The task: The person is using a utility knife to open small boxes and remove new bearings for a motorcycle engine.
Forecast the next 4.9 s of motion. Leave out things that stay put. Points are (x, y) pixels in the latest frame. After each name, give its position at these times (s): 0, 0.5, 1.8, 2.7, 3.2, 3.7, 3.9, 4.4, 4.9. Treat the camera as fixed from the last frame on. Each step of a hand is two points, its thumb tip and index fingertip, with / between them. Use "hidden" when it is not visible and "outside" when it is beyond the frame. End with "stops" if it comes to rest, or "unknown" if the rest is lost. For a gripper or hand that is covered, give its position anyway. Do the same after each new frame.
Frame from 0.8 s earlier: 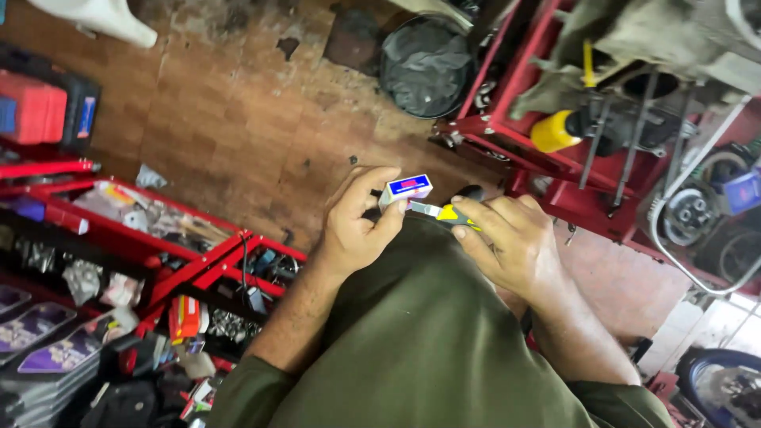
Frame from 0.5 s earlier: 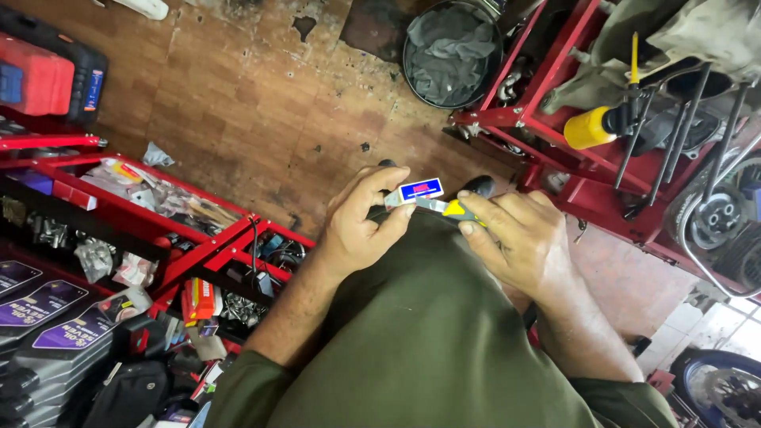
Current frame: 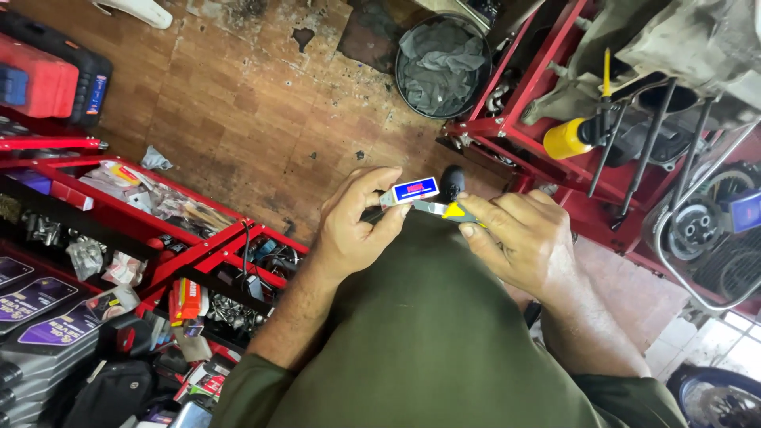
yellow and grey utility knife: (454, 212) (489, 206) (530, 171) (422, 152) (194, 104) outside outside outside outside
small blue and white bearing box: (411, 191) (427, 171) (437, 182) (410, 166) (204, 119) (32, 35) outside outside outside
left hand: (409, 204)/(397, 170) (420, 178)/(405, 152) (434, 189)/(423, 163) (409, 170)/(415, 163) (193, 131)/(184, 101) (5, 15)/outside outside outside outside
right hand: (468, 225)/(464, 200) (507, 217)/(497, 192) (544, 181)/(541, 163) (414, 172)/(417, 173) (192, 121)/(195, 123) (5, 39)/outside outside outside outside

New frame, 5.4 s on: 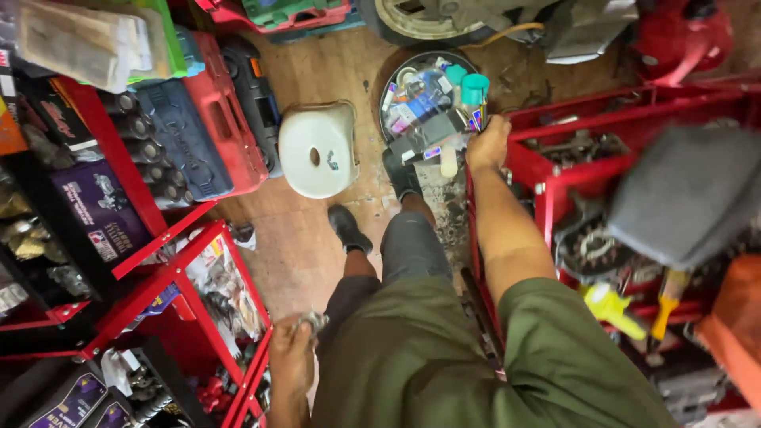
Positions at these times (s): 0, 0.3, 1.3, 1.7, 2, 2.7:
yellow and grey utility knife: (483, 117) (482, 111) (335, 313) (287, 370) (341, 298) (352, 282)
bearing in clear plastic wrap: (313, 323) (328, 312) (283, 299) (249, 361) (271, 389) (348, 300)
left hand: (306, 325)/(297, 317) (318, 316)/(316, 304) (277, 301)/(265, 296) (243, 363)/(238, 366) (261, 389)/(260, 397) (336, 298)/(340, 292)
right hand: (479, 135)/(486, 122) (479, 129)/(481, 118) (355, 321)/(338, 306) (308, 380)/(290, 365) (358, 317)/(349, 302) (351, 307)/(359, 296)

